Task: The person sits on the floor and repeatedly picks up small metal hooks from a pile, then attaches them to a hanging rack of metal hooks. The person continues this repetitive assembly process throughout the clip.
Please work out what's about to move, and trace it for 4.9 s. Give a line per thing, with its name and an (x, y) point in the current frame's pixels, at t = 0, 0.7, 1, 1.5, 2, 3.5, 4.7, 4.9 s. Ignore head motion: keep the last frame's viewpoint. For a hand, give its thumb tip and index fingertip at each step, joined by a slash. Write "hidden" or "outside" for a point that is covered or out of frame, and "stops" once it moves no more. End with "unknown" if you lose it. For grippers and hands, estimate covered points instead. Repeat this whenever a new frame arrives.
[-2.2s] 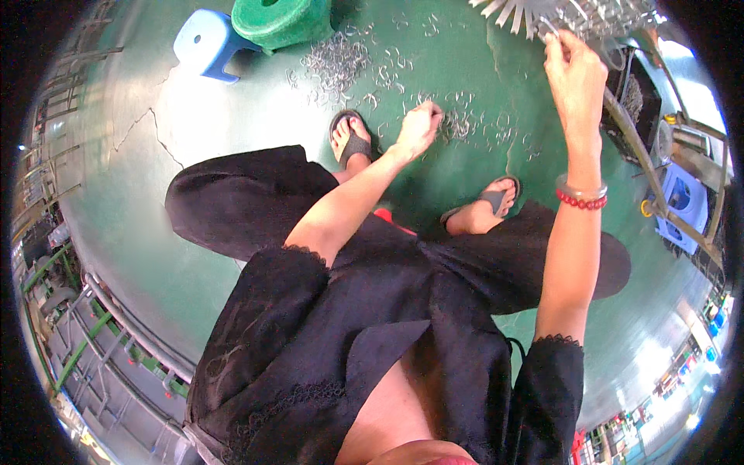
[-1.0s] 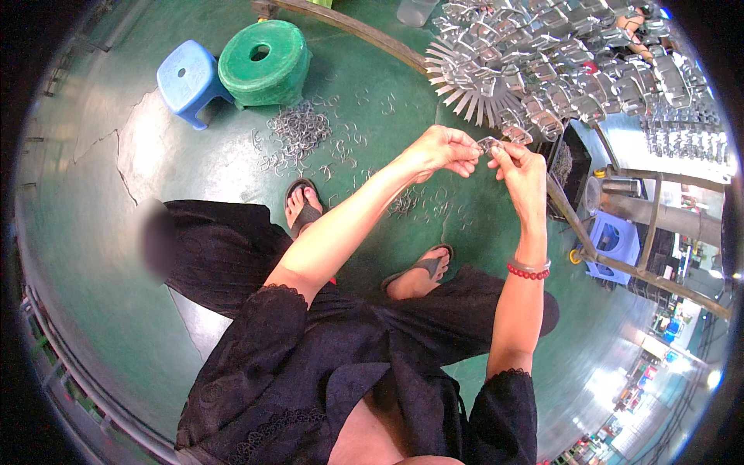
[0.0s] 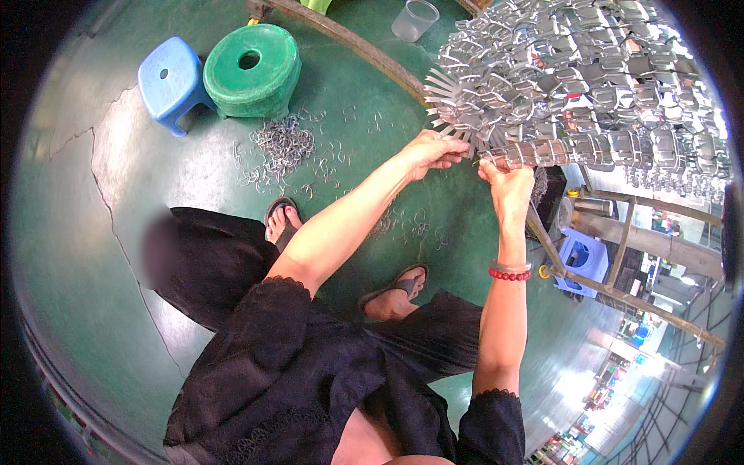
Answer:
hanging rack of metal buckles: (564, 81) (560, 105) (568, 101) (576, 86) (575, 76) (642, 44) (563, 94) (557, 92)
left hand: (466, 145)/(465, 149) (464, 150)/(467, 153) (462, 153)/(465, 155) (461, 153)/(458, 139) (436, 185)/(438, 181) (463, 150)/(468, 160) (422, 165)/(424, 172) (404, 163)/(408, 169)
right hand: (485, 163)/(488, 161) (482, 162)/(486, 165) (482, 161)/(484, 171) (473, 178)/(486, 162) (471, 137)/(463, 145) (470, 154)/(468, 157) (486, 157)/(481, 162) (491, 158)/(484, 165)

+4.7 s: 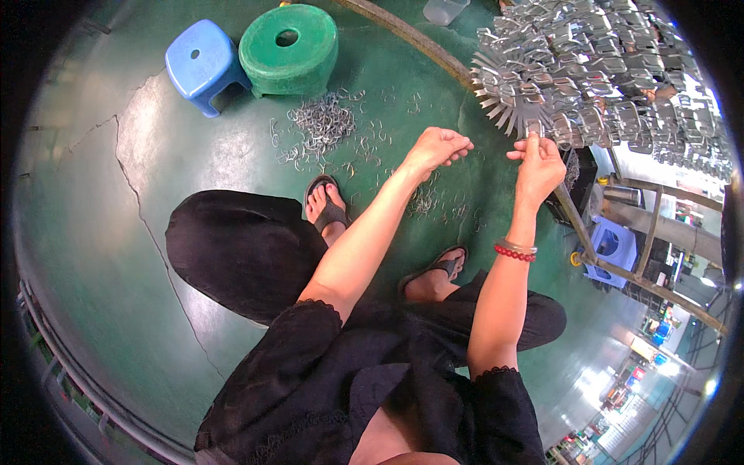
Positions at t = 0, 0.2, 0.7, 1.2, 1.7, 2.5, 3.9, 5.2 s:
hanging rack of metal buckles: (599, 76) (593, 74) (590, 81) (588, 88) (580, 87) (550, 122) (529, 102) (532, 93)
left hand: (468, 141)/(470, 149) (450, 139)/(454, 146) (446, 145)/(450, 151) (434, 139)/(439, 145) (433, 141)/(435, 144) (366, 163)/(363, 158) (352, 200)/(350, 193) (365, 195)/(363, 184)
right hand: (531, 134)/(525, 139) (535, 135)/(528, 142) (539, 136)/(537, 152) (538, 138)/(535, 149) (533, 142)/(532, 151) (524, 136)/(528, 134) (524, 139)/(529, 134) (527, 141)/(532, 140)

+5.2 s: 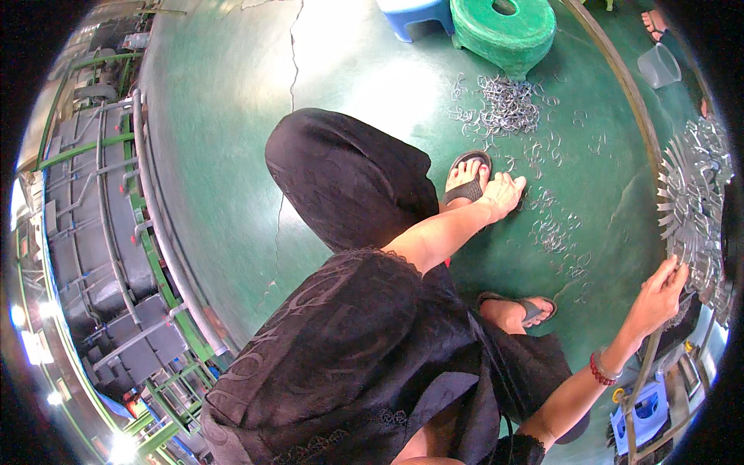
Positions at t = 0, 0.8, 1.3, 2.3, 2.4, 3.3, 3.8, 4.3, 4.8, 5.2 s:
hanging rack of metal buckles: (700, 215) (720, 218) hidden hidden hidden hidden hidden hidden hidden hidden
small metal hook: hidden hidden hidden (660, 244) (658, 243) (656, 268) (669, 246) stops
left hand: (509, 196)/(514, 184) (455, 84)/(455, 84) (448, 85)/(444, 79) (658, 244)/(660, 242) (655, 245)/(657, 244) (655, 261)/(651, 267) (669, 215)/(668, 223) (671, 226)/(668, 232) (666, 232)/(666, 238) (665, 232)/(665, 236)
right hand: (671, 258)/(675, 260) (670, 264)/(673, 267) (671, 261)/(672, 263) (664, 264)/(658, 262) (661, 263)/(655, 261) (664, 274)/(657, 273) (675, 251)/(673, 254) (675, 251)/(675, 255) (673, 257)/(670, 264) (676, 256)/(669, 262)

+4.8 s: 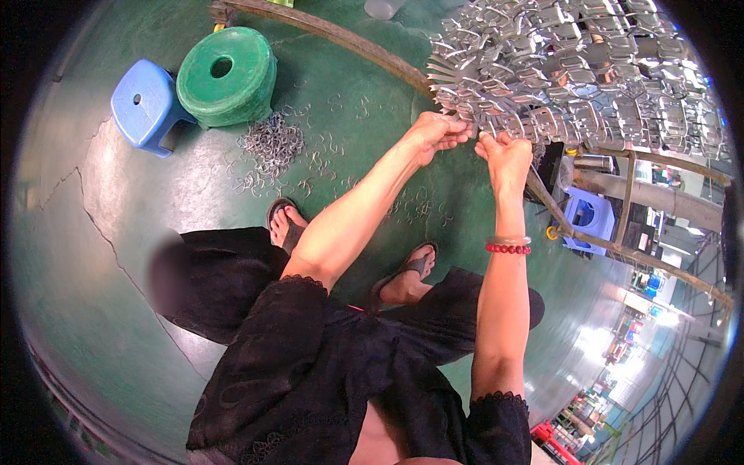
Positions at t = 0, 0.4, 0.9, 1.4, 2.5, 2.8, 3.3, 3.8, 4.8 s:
hanging rack of metal buckles: (570, 72) (580, 67) (562, 44) (593, 40) (575, 31) (570, 36) (533, 51) (500, 41) (508, 40)
left hand: (463, 124)/(467, 128) (462, 126)/(465, 128) (449, 119)/(453, 121) (438, 133)/(450, 108) (404, 43)/(421, 43) (397, 49)/(414, 47) (402, 67)/(413, 65) (406, 110)/(401, 108) (462, 124)/(458, 117)
right hand: (484, 135)/(486, 142) (485, 133)/(484, 142) (505, 134)/(505, 131) (505, 136)/(504, 134) (435, 115)/(424, 109) (445, 113)/(439, 107) (458, 124)/(459, 114) (468, 118)/(461, 110) (470, 123)/(464, 113)

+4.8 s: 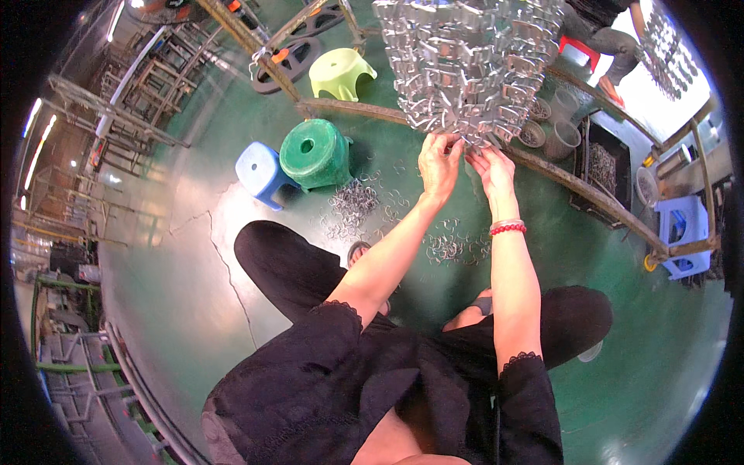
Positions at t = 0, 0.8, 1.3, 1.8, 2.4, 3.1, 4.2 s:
hanging rack of metal buckles: (467, 60) (508, 46) (525, 29) (513, 34) (516, 47) (503, 40) (531, 65)
silver metal buckle: hidden hidden hidden (444, 153) (447, 153) (415, 164) (324, 157)
small metal hook: hidden (436, 169) (412, 175) (429, 165) hidden hidden hidden
left hand: (462, 143)/(456, 139) (437, 175)/(427, 170) (411, 183)/(403, 181) (433, 169)/(430, 164) (439, 165)/(428, 151) (413, 161)/(409, 156) (326, 151)/(323, 150)
right hand: (485, 145)/(481, 140) (466, 177)/(475, 164) (449, 143)/(459, 139) (445, 156)/(445, 161) (454, 161)/(459, 166) (448, 148)/(451, 148) (464, 224)/(468, 224)

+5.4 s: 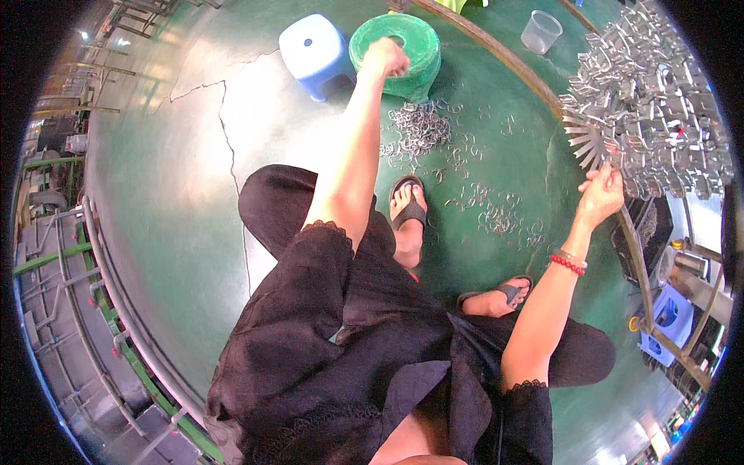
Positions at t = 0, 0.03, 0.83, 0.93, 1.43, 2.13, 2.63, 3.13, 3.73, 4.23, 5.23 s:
hanging rack of metal buckles: (649, 110) (650, 112) (687, 118) (689, 119) (699, 128) (630, 141) (626, 169) (634, 148) (654, 151) (645, 148) (665, 98)
silver metal buckle: hidden hidden hidden hidden (417, 139) (367, 61) (386, 63) stops
small metal hook: hidden hidden hidden hidden hidden hidden hidden hidden (499, 177) (602, 190) (622, 179)
left hand: (407, 66)/(405, 66) (411, 75)/(409, 75) (406, 112)/(404, 109) (416, 115)/(415, 110) (410, 135)/(408, 133) (366, 57)/(363, 55) (478, 149)/(479, 146) (500, 192)/(499, 189) (497, 183)/(497, 180) (594, 196)/(597, 189) (617, 182)/(621, 174)
right hand: (606, 163)/(600, 168) (607, 166)/(600, 171) (604, 182)/(598, 185) (604, 188)/(597, 189) (603, 186)/(598, 191) (600, 175)/(600, 183) (603, 184)/(602, 188) (602, 188)/(599, 198) (614, 189)/(608, 199) (604, 189)/(601, 200) (592, 203)/(595, 206)

